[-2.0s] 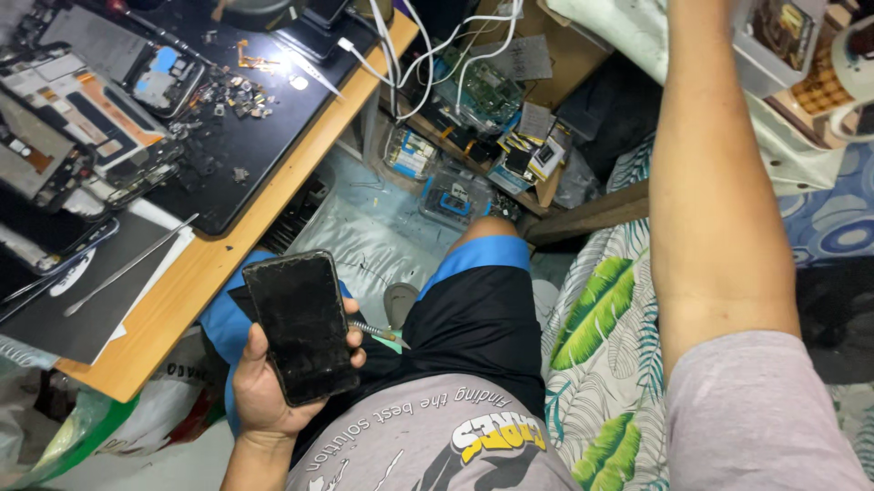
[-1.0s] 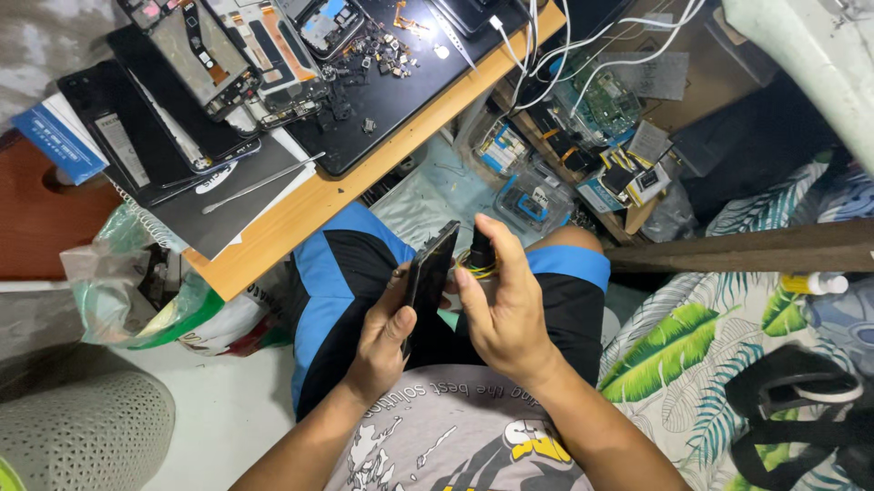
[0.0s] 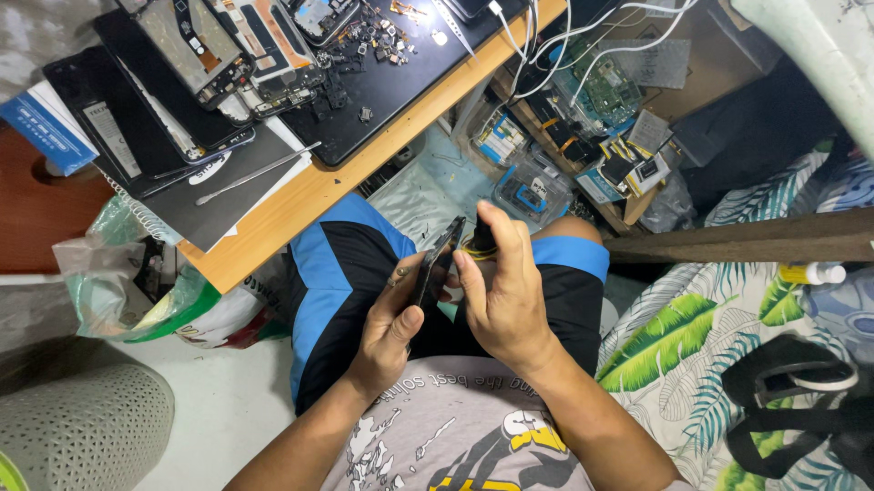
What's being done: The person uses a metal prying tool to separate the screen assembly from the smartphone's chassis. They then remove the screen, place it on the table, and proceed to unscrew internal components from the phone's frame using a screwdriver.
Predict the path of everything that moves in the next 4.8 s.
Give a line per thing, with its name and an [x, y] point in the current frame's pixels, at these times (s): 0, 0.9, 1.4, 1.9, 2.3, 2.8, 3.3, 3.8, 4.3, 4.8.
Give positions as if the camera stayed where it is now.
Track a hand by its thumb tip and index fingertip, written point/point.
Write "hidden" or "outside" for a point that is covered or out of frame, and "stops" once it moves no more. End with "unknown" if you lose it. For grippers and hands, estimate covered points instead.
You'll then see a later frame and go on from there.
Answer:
black smartphone with cracked screen: [436, 273] [433, 266] [431, 258] [427, 254] [422, 248] [420, 240] [407, 270] [415, 273] [408, 271] [376, 235]
yellow bottle with black cap: [479, 243] [467, 248] [457, 258] [449, 264] [439, 269] [433, 272] [465, 231] [464, 234] [459, 239] [453, 252]
left hand: [415, 309]/[447, 263] [416, 304]/[438, 259] [415, 296]/[432, 252] [412, 292]/[427, 253] [404, 284]/[418, 245] [398, 277]/[416, 240] [373, 274]/[422, 239] [382, 281]/[428, 245] [372, 276]/[423, 244] [333, 232]/[395, 198]
right hand: [462, 255]/[485, 204] [448, 264]/[471, 210] [437, 272]/[459, 219] [430, 278]/[448, 226] [423, 284]/[439, 233] [420, 287]/[435, 235] [448, 246]/[467, 193] [446, 246]/[463, 195] [442, 253]/[457, 203] [437, 270]/[452, 218]

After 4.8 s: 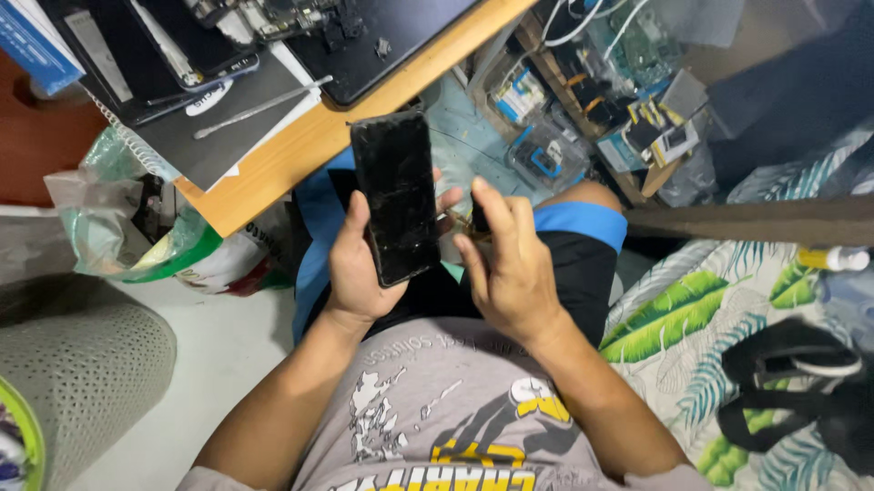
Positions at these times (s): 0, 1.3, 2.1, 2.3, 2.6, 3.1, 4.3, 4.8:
black smartphone with cracked screen: [396, 198] [375, 158] [378, 161] [383, 166] [392, 173] [406, 185] [427, 222] [440, 227]
yellow bottle with black cap: [477, 221] [454, 250] [464, 242] [467, 243] [473, 234] [474, 229] hidden hidden
left hand: [352, 191]/[417, 160] [320, 156]/[393, 119] [325, 161]/[395, 121] [329, 164]/[402, 126] [343, 171]/[410, 132] [359, 184]/[425, 147] [387, 209]/[449, 188] [396, 214]/[467, 199]
right hand: [458, 239]/[479, 183] [439, 267]/[454, 216] [447, 257]/[466, 207] [450, 255]/[467, 205] [453, 248]/[473, 196] [458, 243]/[477, 190] unknown

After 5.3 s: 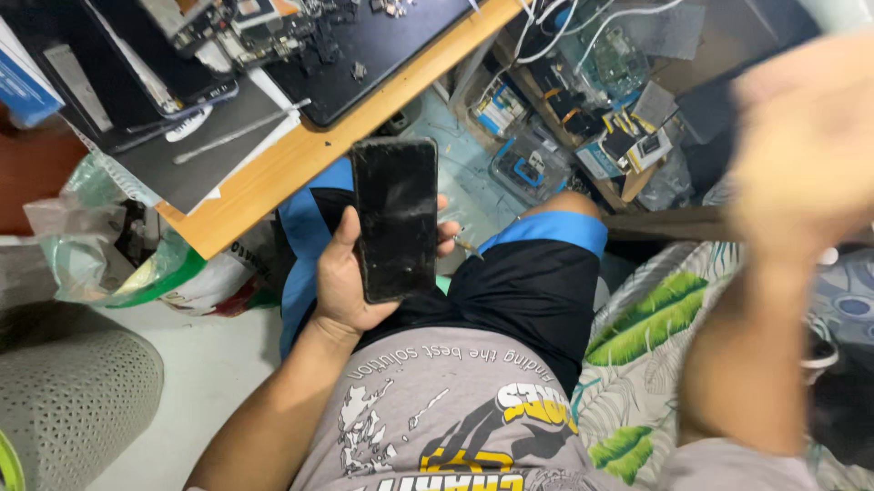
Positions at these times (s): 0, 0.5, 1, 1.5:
black smartphone with cracked screen: [396, 218] [405, 242] [402, 252] [419, 267]
metal prying tool with ribbed handle: [460, 244] [448, 263] [616, 219] [585, 237]
left hand: [343, 206]/[422, 186] [356, 232]/[439, 224] [358, 243]/[426, 222] [374, 255]/[445, 236]
right hand: [694, 112]/[703, 92] [455, 265]/[448, 265] [546, 217]/[549, 206] [506, 224]/[516, 211]

